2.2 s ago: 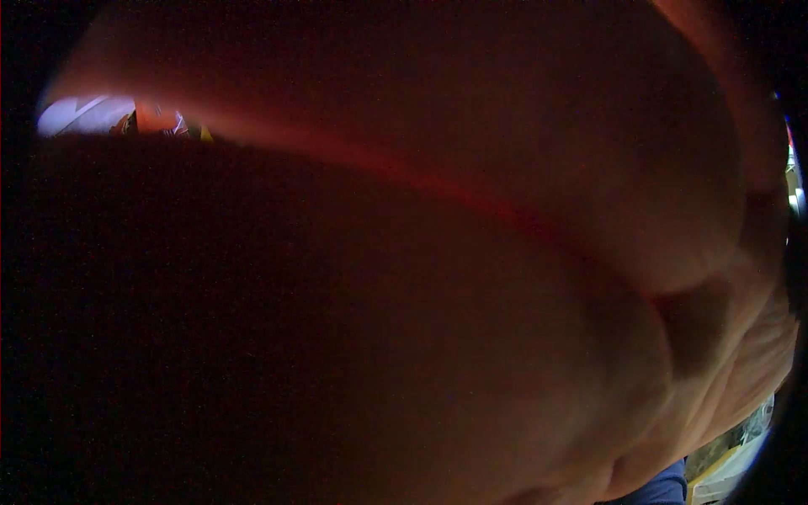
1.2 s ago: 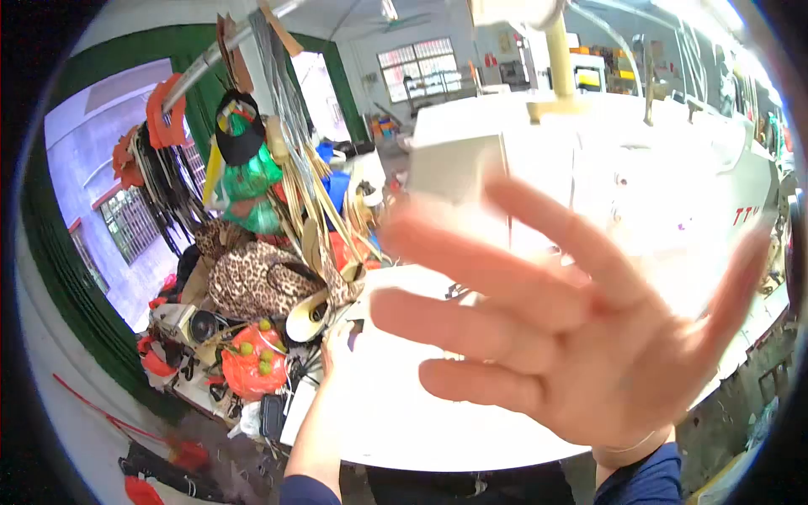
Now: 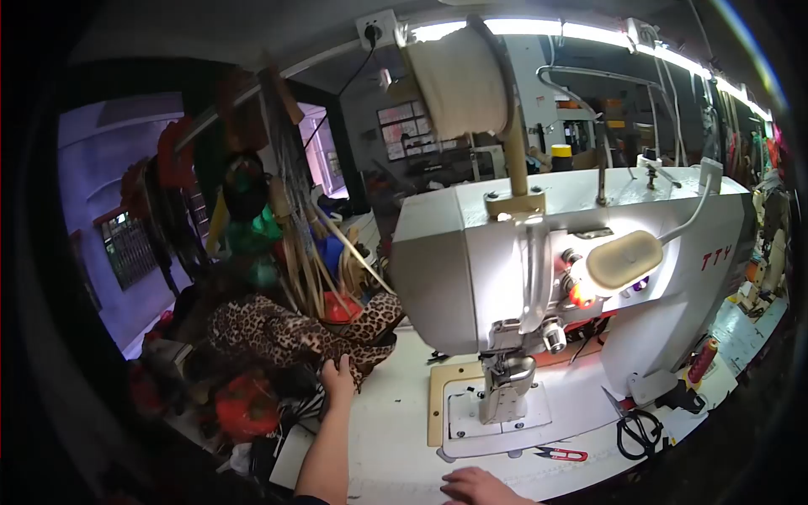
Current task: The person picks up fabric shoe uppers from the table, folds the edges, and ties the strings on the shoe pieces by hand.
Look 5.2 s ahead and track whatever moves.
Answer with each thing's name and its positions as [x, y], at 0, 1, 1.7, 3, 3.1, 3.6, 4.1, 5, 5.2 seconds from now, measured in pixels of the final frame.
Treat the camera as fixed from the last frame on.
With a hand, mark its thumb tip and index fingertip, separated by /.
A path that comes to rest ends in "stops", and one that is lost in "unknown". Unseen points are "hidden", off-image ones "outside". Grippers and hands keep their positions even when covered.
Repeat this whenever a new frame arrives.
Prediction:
leopard-print shoe upper with black string: [360, 336] [345, 378] [336, 384] [343, 391] [377, 401] [438, 443] [441, 420] [458, 470] [456, 470]
stack of leopard-print shoe uppers: [357, 346] [351, 387] [343, 393] [350, 401] [385, 414] [434, 450] [436, 427] [456, 477] [453, 475]
left hand: [344, 355]/[338, 371] [348, 394]/[350, 412] [343, 402]/[345, 419] [351, 406]/[355, 409] [363, 418]/[369, 408] [391, 453]/[379, 440] [453, 468]/[453, 466] [433, 499]/[427, 493] [413, 441]/[404, 433]
right hand: [445, 500]/[442, 488] [389, 436]/[390, 428] [376, 435]/[381, 417] [414, 422]/[422, 401] [424, 424]/[433, 406] [450, 451]/[457, 425] [454, 447]/[459, 427] outside/[497, 502] outside/[501, 500]

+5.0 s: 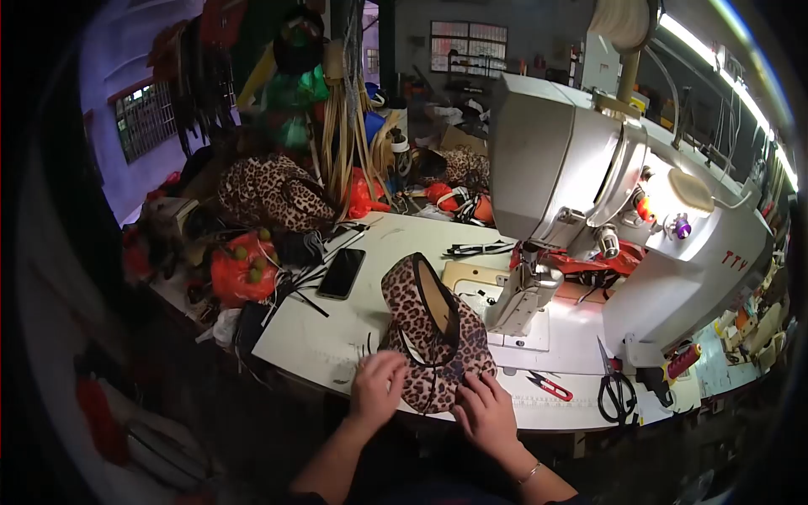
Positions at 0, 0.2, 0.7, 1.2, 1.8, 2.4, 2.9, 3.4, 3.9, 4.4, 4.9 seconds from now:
leopard-print shoe upper with black string: [436, 338] [433, 340] [415, 291] [418, 321] [428, 307] [423, 354] [415, 354] [415, 354] [399, 357] stops
stack of leopard-print shoe uppers: [431, 348] [427, 348] [410, 303] [415, 332] [409, 341] hidden hidden hidden hidden hidden hidden
left hand: [403, 367]/[399, 358] [398, 301]/[390, 292] [353, 248]/[347, 217] [373, 250]/[382, 250] [377, 256]/[386, 260] [405, 337]/[400, 318] [399, 378]/[382, 348] [422, 360]/[414, 358] [399, 373]/[398, 370] [406, 395]/[409, 388] [401, 396]/[397, 368]
right hand: [456, 412]/[462, 390] [459, 410]/[466, 389] [463, 370]/[485, 331] [451, 389]/[469, 355] [450, 318]/[458, 284] [476, 371]/[468, 356] [425, 434]/[418, 413] [416, 463]/[406, 458] [447, 414]/[453, 390] [411, 391]/[415, 382] [413, 394]/[407, 386]

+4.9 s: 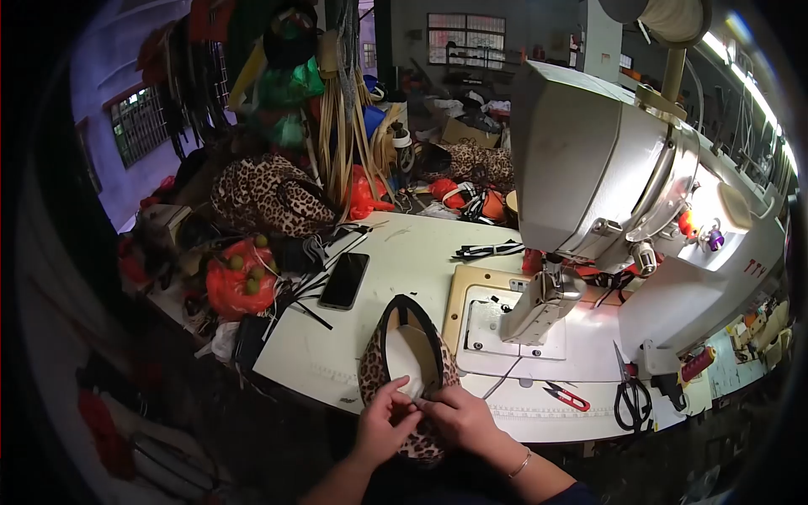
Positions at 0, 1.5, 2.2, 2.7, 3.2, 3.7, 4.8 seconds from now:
left hand: [417, 414]/[412, 386] [401, 462]/[410, 452] [419, 450]/[417, 444] [406, 424]/[397, 417] [406, 418]/[406, 408] [357, 413]/[357, 409] [404, 442]/[407, 426]
right hand: [429, 412]/[423, 405] [462, 392]/[455, 387] [448, 445]/[441, 429] [450, 425]/[444, 413] [431, 425]/[422, 411] [444, 437]/[432, 420] [422, 438]/[428, 430]

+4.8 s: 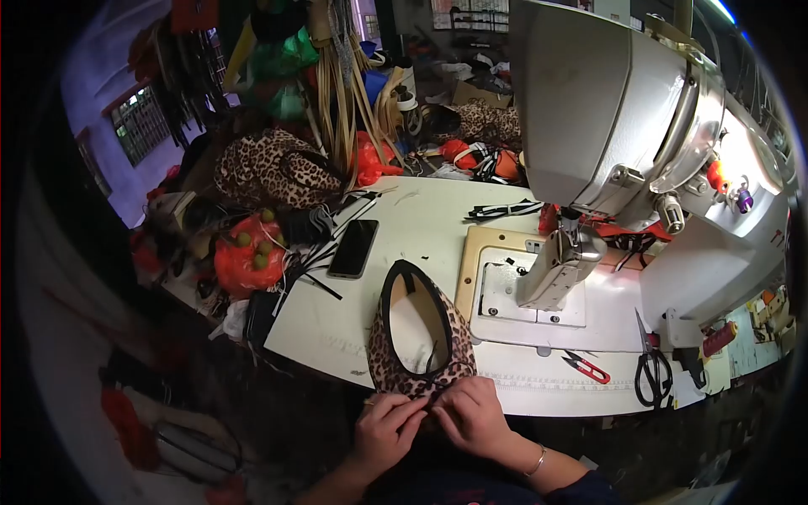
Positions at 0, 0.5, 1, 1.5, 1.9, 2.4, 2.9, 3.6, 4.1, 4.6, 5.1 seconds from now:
leopard-print shoe upper with black string: [420, 341] [420, 347] [419, 346] [420, 348] [420, 357] [422, 360] [417, 364] [426, 344] [414, 333] [407, 335] [405, 336]
left hand: [418, 415]/[421, 398] [407, 385]/[410, 380] [424, 378]/[423, 373] [426, 400]/[416, 389] [429, 406]/[417, 400] [408, 403]/[400, 408] [431, 423]/[417, 431] [404, 345]/[405, 331] [430, 407]/[401, 384] [426, 370]/[416, 359] [415, 366]/[409, 355]
right hand: [437, 411]/[443, 403] [451, 392]/[449, 382] [444, 382]/[442, 372] [452, 397]/[458, 381] [458, 410]/[464, 394] [474, 417]/[476, 405] [451, 393]/[448, 382] [462, 351]/[467, 329] [448, 394]/[461, 378] [448, 388]/[454, 383] [450, 391]/[453, 385]

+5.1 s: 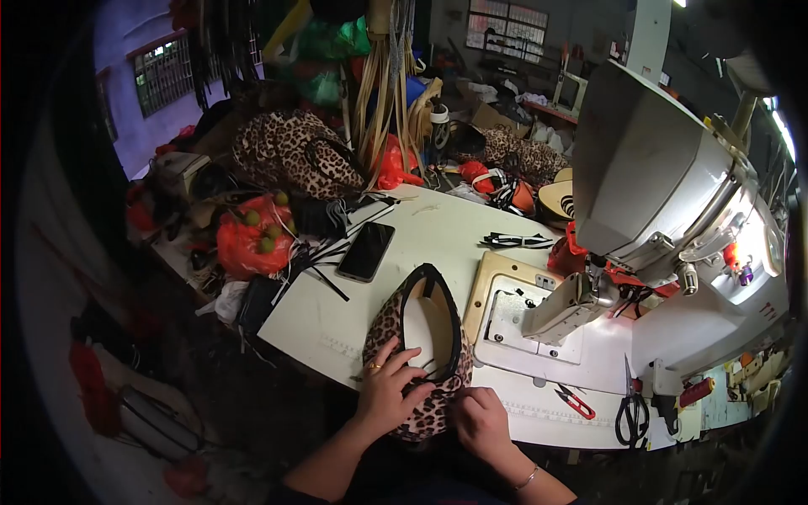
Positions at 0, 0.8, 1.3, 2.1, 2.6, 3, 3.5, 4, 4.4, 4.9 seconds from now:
leopard-print shoe upper with black string: [420, 353] [416, 351] [423, 343] [308, 289] stops
stack of leopard-print shoe uppers: hidden hidden hidden [434, 331] [436, 347] [445, 349] [444, 350] [441, 354] stops
left hand: [423, 383]/[418, 372] [409, 410]/[394, 414] [443, 389]/[428, 371] [332, 315]/[332, 298] [434, 384]/[436, 370] [434, 378]/[439, 367] [449, 364]/[444, 355] [445, 390]/[448, 381] [443, 381]/[439, 368] [433, 393]/[435, 381]
right hand: [453, 411]/[457, 406] [439, 373]/[453, 371] [454, 420]/[455, 413] [429, 441]/[417, 419] [467, 422]/[468, 417] [519, 366]/[509, 356] [466, 419]/[467, 403] [452, 383]/[460, 371] [457, 394]/[451, 375] [453, 394]/[455, 382]

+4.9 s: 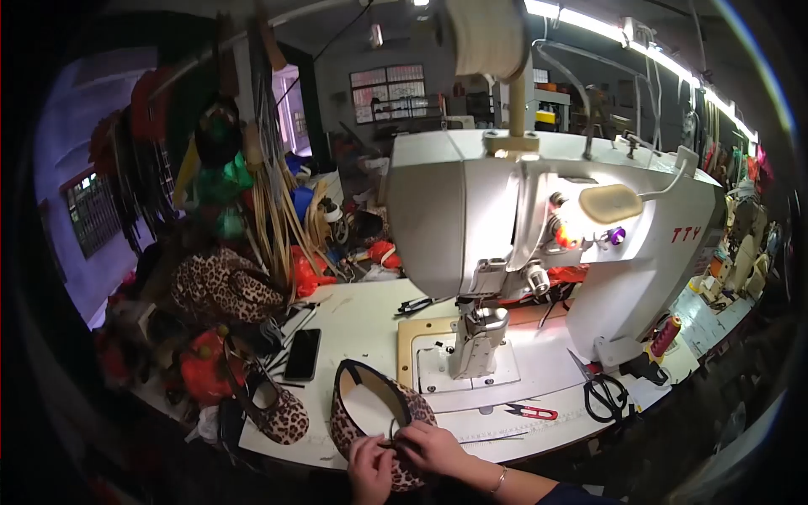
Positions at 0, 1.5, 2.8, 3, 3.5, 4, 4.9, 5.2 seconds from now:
stack of leopard-print shoe uppers: [381, 420] [368, 422] [370, 423] [369, 422] [371, 420] [367, 419] stops
left hand: [387, 452]/[384, 443] [392, 467]/[388, 464] [343, 462]/[344, 455] [356, 475]/[361, 469] [363, 452]/[364, 445] [375, 452]/[374, 448] [386, 467]/[373, 464] [373, 472]/[368, 467]
right hand: [401, 448]/[399, 438] [422, 456]/[415, 446] [413, 459]/[399, 448] [413, 460]/[398, 450] [405, 456]/[393, 445] [393, 452]/[392, 443] [395, 436]/[385, 425] [393, 432]/[391, 427]

